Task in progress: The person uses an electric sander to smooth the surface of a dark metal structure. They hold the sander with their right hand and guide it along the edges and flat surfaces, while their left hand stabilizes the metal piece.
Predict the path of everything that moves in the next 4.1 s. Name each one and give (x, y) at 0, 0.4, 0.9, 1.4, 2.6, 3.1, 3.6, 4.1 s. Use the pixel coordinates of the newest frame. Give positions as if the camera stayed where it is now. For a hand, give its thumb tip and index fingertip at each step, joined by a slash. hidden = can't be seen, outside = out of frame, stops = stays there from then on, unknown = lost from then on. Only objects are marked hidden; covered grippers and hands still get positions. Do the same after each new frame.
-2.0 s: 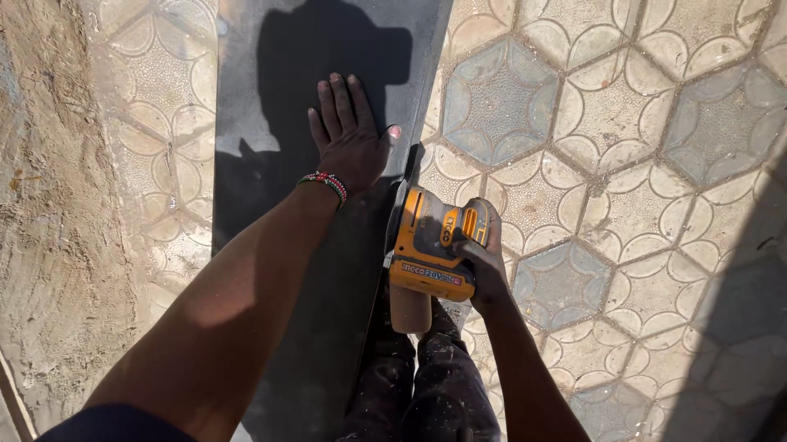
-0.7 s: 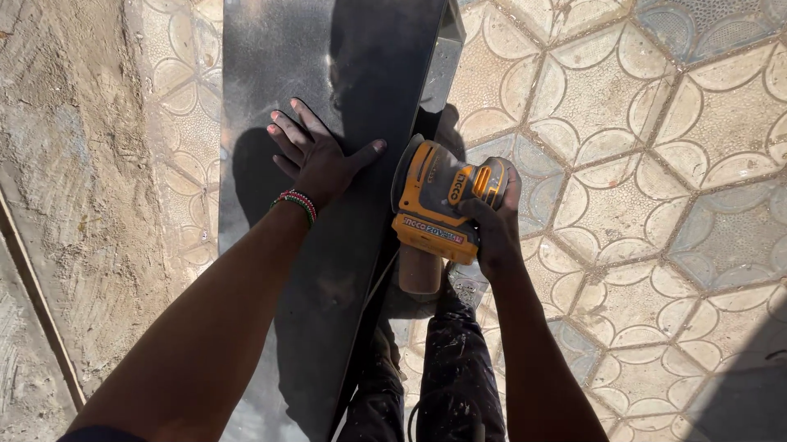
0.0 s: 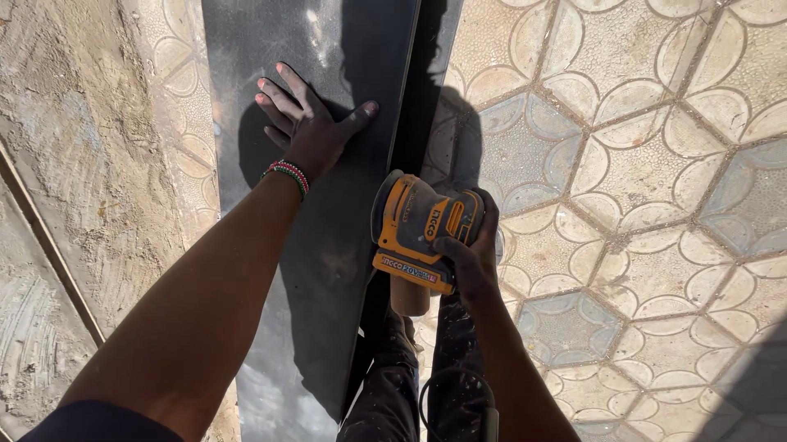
orange cordless orbital sander: (423, 227) (440, 179) (480, 226) (493, 228) (482, 206) (450, 185) (447, 97) outside
dark metal box structure: (317, 203) (319, 191) (315, 200) (322, 199) (329, 187) (290, 153) (288, 117) (300, 85)
left hand: (377, 102)/(281, 62) (367, 86)/(278, 61) (387, 222)/(382, 223) (376, 255)/(368, 258) (393, 258)/(396, 244) (350, 186)/(357, 176) outside outside
right hand: (440, 244)/(473, 192) (454, 183)/(498, 133) (498, 232)/(531, 184) (512, 234)/(549, 181) (498, 201)/(536, 160) (463, 186)/(498, 152) (468, 96)/(498, 66) outside

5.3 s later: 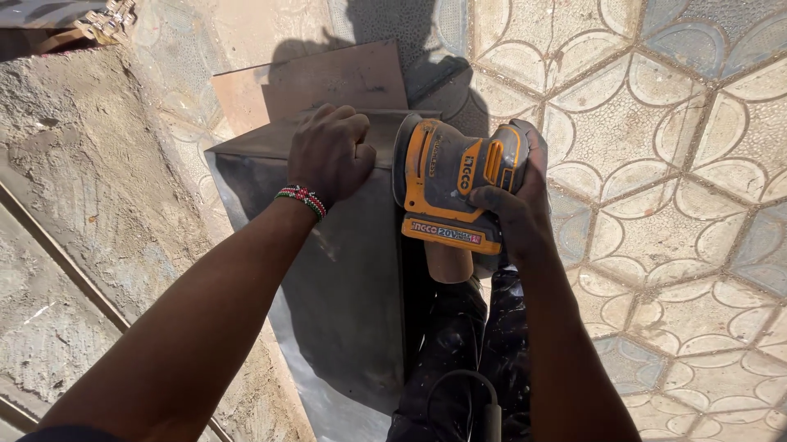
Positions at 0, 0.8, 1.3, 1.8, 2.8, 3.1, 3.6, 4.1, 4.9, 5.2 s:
orange cordless orbital sander: (455, 182) (459, 160) (438, 305) (445, 230) (441, 264) (440, 286) (459, 163) (451, 216) (457, 185) (476, 135)
dark metal box structure: (338, 264) (347, 261) (339, 262) (342, 260) (337, 259) (333, 259) (332, 257) (331, 259) (327, 251) (353, 229)
left hand: (362, 149)/(353, 148) (359, 146)/(351, 147) (353, 150)/(347, 150) (355, 151)/(349, 151) (354, 150)/(347, 151) (352, 150)/(347, 150) (355, 149)/(350, 151) (354, 148)/(349, 153) (369, 145)/(363, 149) (388, 139)/(387, 140)
right hand: (471, 191)/(516, 125) (472, 177)/(519, 105) (458, 319)/(485, 249) (465, 243)/(503, 170) (461, 282)/(493, 207) (458, 302)/(486, 234) (476, 173)/(515, 109) (466, 231)/(508, 158) (469, 194)/(506, 132) (486, 137)/(519, 99)

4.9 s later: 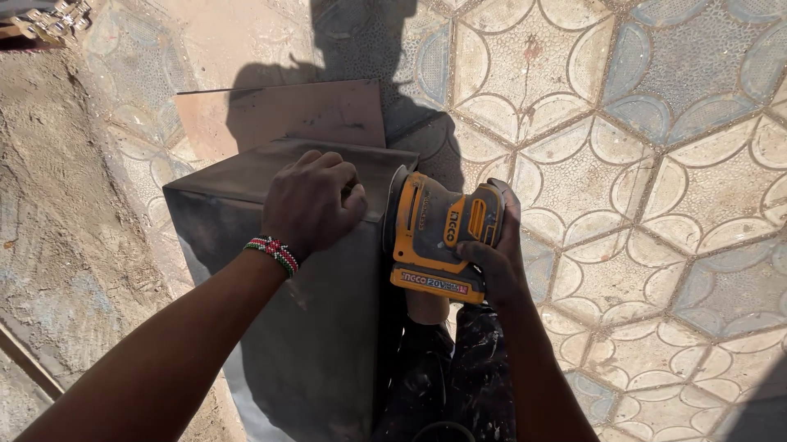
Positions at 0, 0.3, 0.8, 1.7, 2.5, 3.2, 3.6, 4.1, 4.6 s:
orange cordless orbital sander: (443, 233) (457, 179) (441, 245) (444, 248) (455, 191) (452, 218) (455, 194) stops
dark metal box structure: (305, 301) (335, 278) (328, 286) (326, 271) (341, 265) (338, 265) (341, 261) (333, 266) (320, 272)
left hand: (356, 190)/(348, 193) (378, 186)/(373, 184) (366, 191)/(376, 183) (418, 188)/(410, 151) (434, 178)/(421, 152) (421, 166)/(423, 156) (427, 167)/(428, 157) (408, 166)/(422, 164) (401, 165)/(411, 166)
right hand: (456, 245)/(491, 184) (467, 183)/(498, 148) (461, 257)/(490, 184) (452, 245)/(469, 217) (465, 188)/(483, 159) (462, 212)/(478, 184) (464, 190)/(482, 159) (466, 199)/(486, 161) (466, 197)/(487, 154)

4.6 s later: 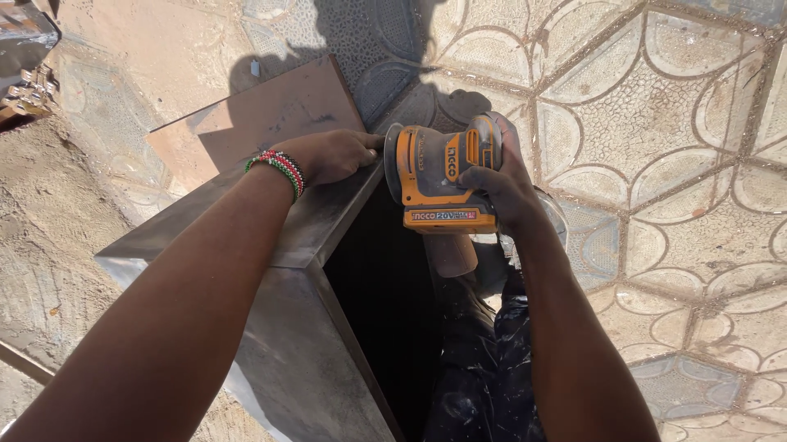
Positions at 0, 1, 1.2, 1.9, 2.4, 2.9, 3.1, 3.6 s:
orange cordless orbital sander: (444, 174) (450, 167) (449, 185) (450, 201) (435, 166) (443, 253) (391, 372) (185, 398)
dark metal box structure: (310, 301) (313, 305) (312, 303) (306, 302) (303, 314) (246, 399) (257, 410) (294, 392)
left hand: (379, 154)/(396, 150) (374, 148)/(387, 119) (378, 146)/(388, 123) (382, 163)/(383, 137) (346, 74)/(352, 133) (248, 268)/(196, 238) (236, 324)/(183, 318) (194, 314)/(200, 288)
right hand: (460, 181)/(484, 113) (457, 170)/(492, 110) (460, 183)/(487, 131) (461, 196)/(482, 154) (467, 159)/(475, 87) (460, 269)/(467, 132) (396, 409)/(410, 262) (204, 426)/(153, 355)

